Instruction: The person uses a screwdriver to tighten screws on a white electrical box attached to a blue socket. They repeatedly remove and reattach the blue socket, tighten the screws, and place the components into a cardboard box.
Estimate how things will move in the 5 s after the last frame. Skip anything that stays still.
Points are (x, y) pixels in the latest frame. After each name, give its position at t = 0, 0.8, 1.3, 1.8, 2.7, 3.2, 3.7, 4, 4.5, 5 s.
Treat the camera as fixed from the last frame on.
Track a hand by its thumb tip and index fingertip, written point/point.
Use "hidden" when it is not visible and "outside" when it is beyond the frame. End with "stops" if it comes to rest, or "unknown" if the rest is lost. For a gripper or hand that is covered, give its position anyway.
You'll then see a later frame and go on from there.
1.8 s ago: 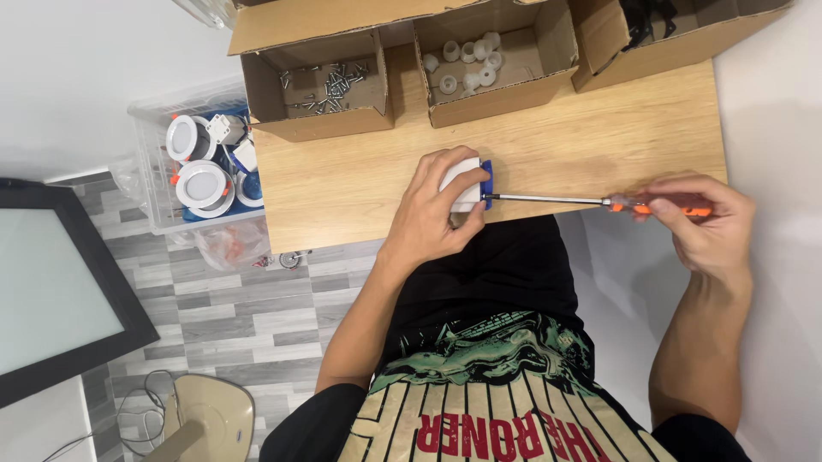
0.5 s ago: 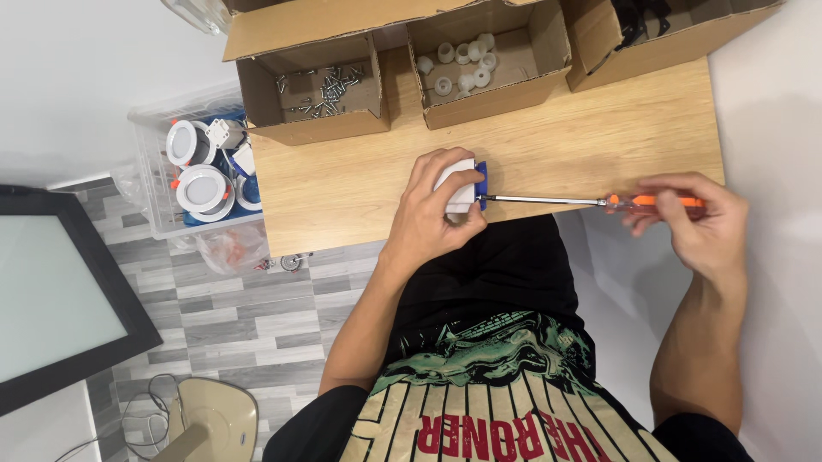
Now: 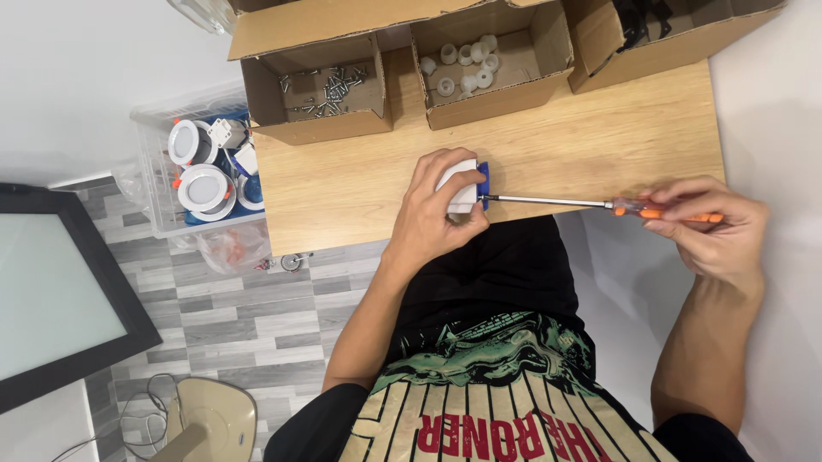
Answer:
orange-handled screwdriver: (613, 205) (623, 202) (642, 206) (640, 192) (618, 205) (609, 205) (604, 208) stops
left hand: (477, 201)/(481, 179) (493, 202)/(485, 198) (469, 180)/(469, 177) (373, 106)/(348, 111) (491, 210)/(471, 180) (487, 206)/(476, 184) stops
right hand: (646, 229)/(665, 217) (663, 219)/(678, 208) (686, 223)/(703, 217) (686, 213)/(701, 201) (681, 216)/(688, 203) (670, 211)/(673, 199) (652, 215)/(654, 200) (645, 223)/(652, 187) (635, 226)/(657, 201) (636, 223)/(650, 191)

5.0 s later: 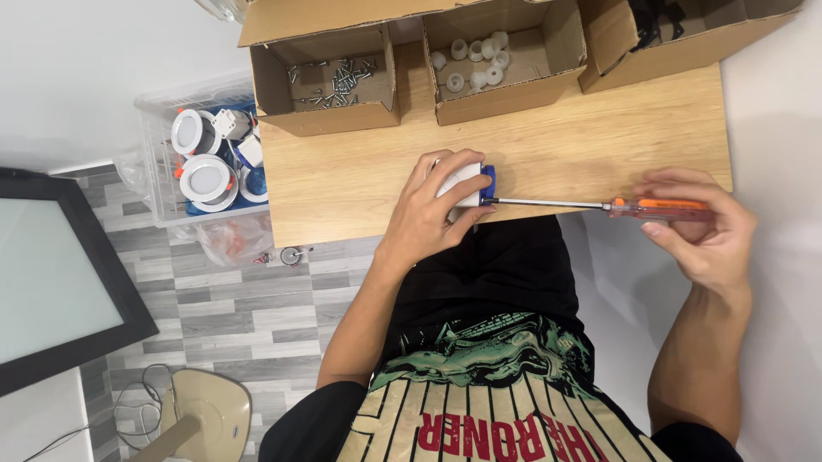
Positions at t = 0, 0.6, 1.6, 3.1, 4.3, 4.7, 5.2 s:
orange-handled screwdriver: (609, 207) (610, 209) (610, 212) (617, 212) (629, 219) (649, 212) (631, 201)
left hand: (492, 203)/(487, 182) (493, 202)/(486, 181) (481, 201)/(486, 181) (482, 199)/(484, 185) (487, 202)/(479, 205) (439, 159)/(446, 159) (395, 114)/(380, 114)
right hand: (642, 226)/(658, 195) (667, 196)/(651, 202) (664, 201)/(652, 203) (651, 232)/(670, 213) (665, 241)/(685, 244) (689, 240)/(721, 228) (685, 219)/(699, 208)

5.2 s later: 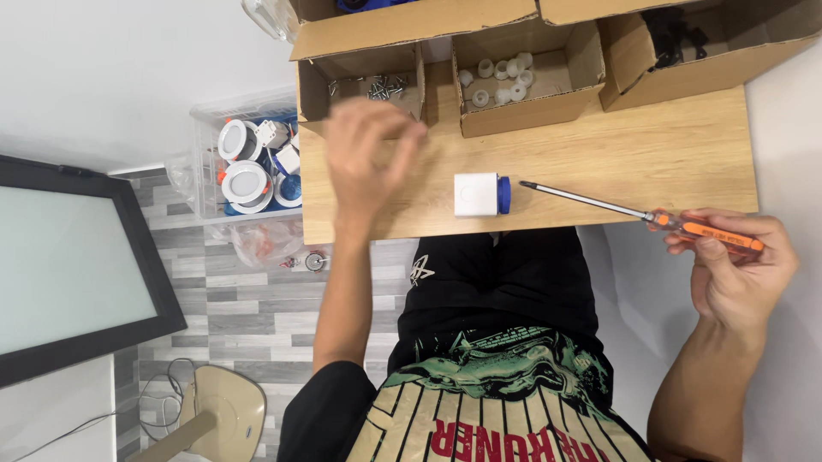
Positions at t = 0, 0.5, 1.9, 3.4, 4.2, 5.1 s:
orange-handled screwdriver: (649, 218) (648, 214) (621, 232) stops
left hand: (421, 125)/(407, 124) (507, 219)/(491, 174) (502, 217)/(502, 200) stops
right hand: (703, 237)/(718, 227) (715, 230)/(720, 220) (670, 233)/(670, 230) (663, 236)/(664, 216) (659, 240)/(673, 230) (672, 228)/(665, 222)

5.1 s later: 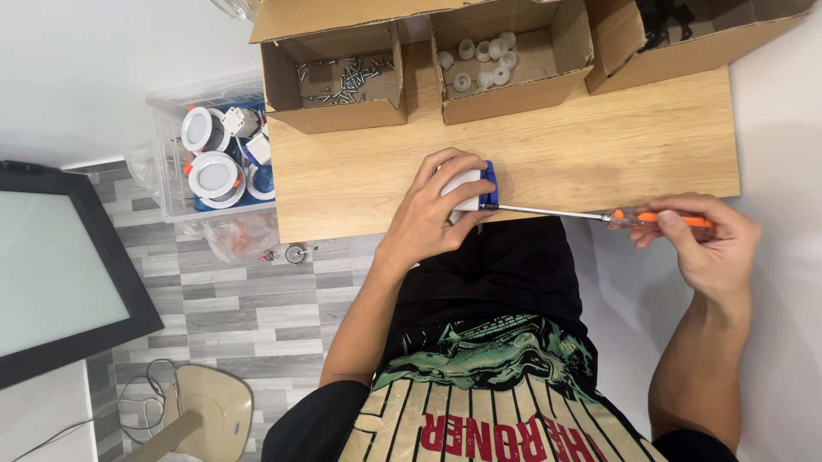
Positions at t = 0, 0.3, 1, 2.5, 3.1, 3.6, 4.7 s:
orange-handled screwdriver: (610, 218) (613, 216) (609, 216) (611, 215) (610, 216) (641, 220) (594, 155)
left hand: (489, 205)/(490, 190) (491, 206)/(490, 190) (489, 205)/(491, 190) (481, 207)/(489, 193) (480, 206)/(486, 194) (499, 209)/(498, 205) (482, 221)/(466, 158)
right hand: (662, 213)/(655, 207) (650, 234)/(670, 217) (653, 215)/(649, 206) (637, 246)/(659, 200) (653, 220)/(653, 210) (683, 236)/(697, 224) (620, 171)/(631, 158)

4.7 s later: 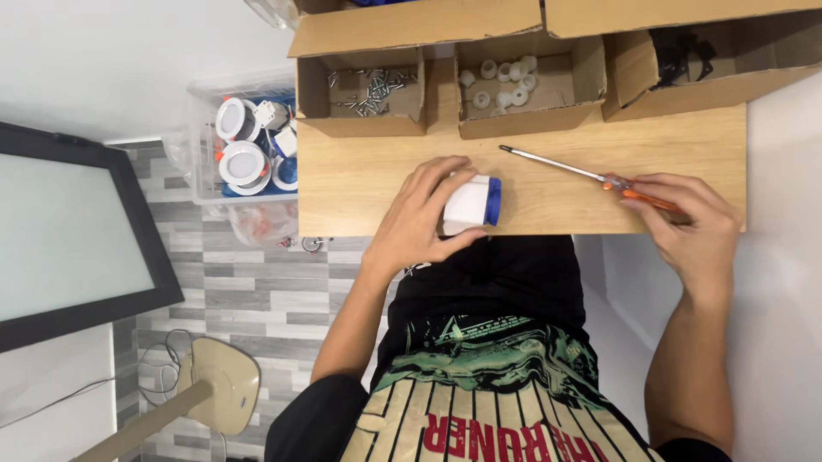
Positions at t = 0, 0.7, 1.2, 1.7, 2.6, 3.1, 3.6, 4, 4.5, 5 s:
orange-handled screwdriver: (601, 178) (599, 171) (599, 171) (599, 171) (599, 171) (599, 171) (597, 173) (599, 211) (548, 246) (546, 244)
white electrical box: (466, 203) (464, 199) (425, 173) stops
blue socket with black core: (493, 201) (492, 200) (523, 213) (510, 234) (471, 222) (492, 227) (492, 205) (506, 188) (515, 178) (515, 182)
black square gasket: hidden hidden (523, 215) (511, 241) (603, 207) hidden hidden hidden hidden hidden
left hand: (485, 234)/(475, 173) (472, 221)/(470, 167) (444, 225)/(434, 205) (491, 214)/(533, 210) (441, 205)/(484, 199) (476, 237)/(490, 203) (490, 235)/(504, 177) (523, 218)/(515, 165) (532, 192)/(536, 150) (522, 185)/(531, 157)
right hand: (625, 197)/(636, 185) (485, 224)/(491, 174) (511, 234)/(527, 179) (500, 250)/(516, 224) (643, 214)/(634, 216) (785, 56)/(785, 37) (568, 172)/(570, 159) (599, 216)/(589, 192) (556, 263)/(547, 235) (550, 258)/(542, 229)

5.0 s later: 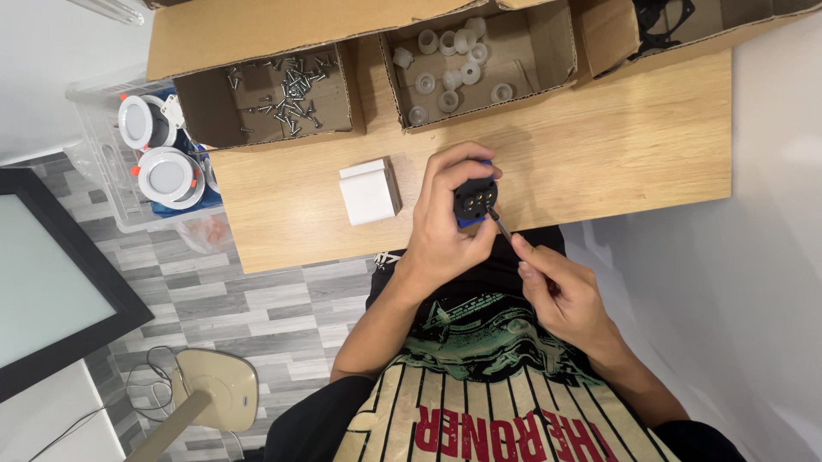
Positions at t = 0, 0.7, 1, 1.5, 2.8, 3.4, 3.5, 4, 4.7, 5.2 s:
orange-handled screwdriver: (519, 250) (511, 272) (503, 257) (508, 263) (516, 285) (511, 272) (511, 273) (508, 263) stops
blue socket with black core: (475, 198) (469, 201) (469, 199) (472, 204) (482, 216) (474, 203) stops
left hand: (483, 196)/(490, 170) (489, 181)/(480, 176) (489, 179)/(481, 176) (489, 184)/(480, 179) (510, 196)/(493, 192) (504, 191)/(484, 179) (506, 192)/(484, 179) (504, 190)/(490, 178) stops
right hand: (526, 264)/(512, 235) (519, 273)/(498, 241) (510, 264)/(498, 234) (514, 275)/(501, 248) (523, 287)/(503, 254) (518, 274)/(497, 245) (521, 275)/(500, 248) (518, 268)/(501, 241) (510, 265)/(496, 239) (506, 266)/(493, 240)

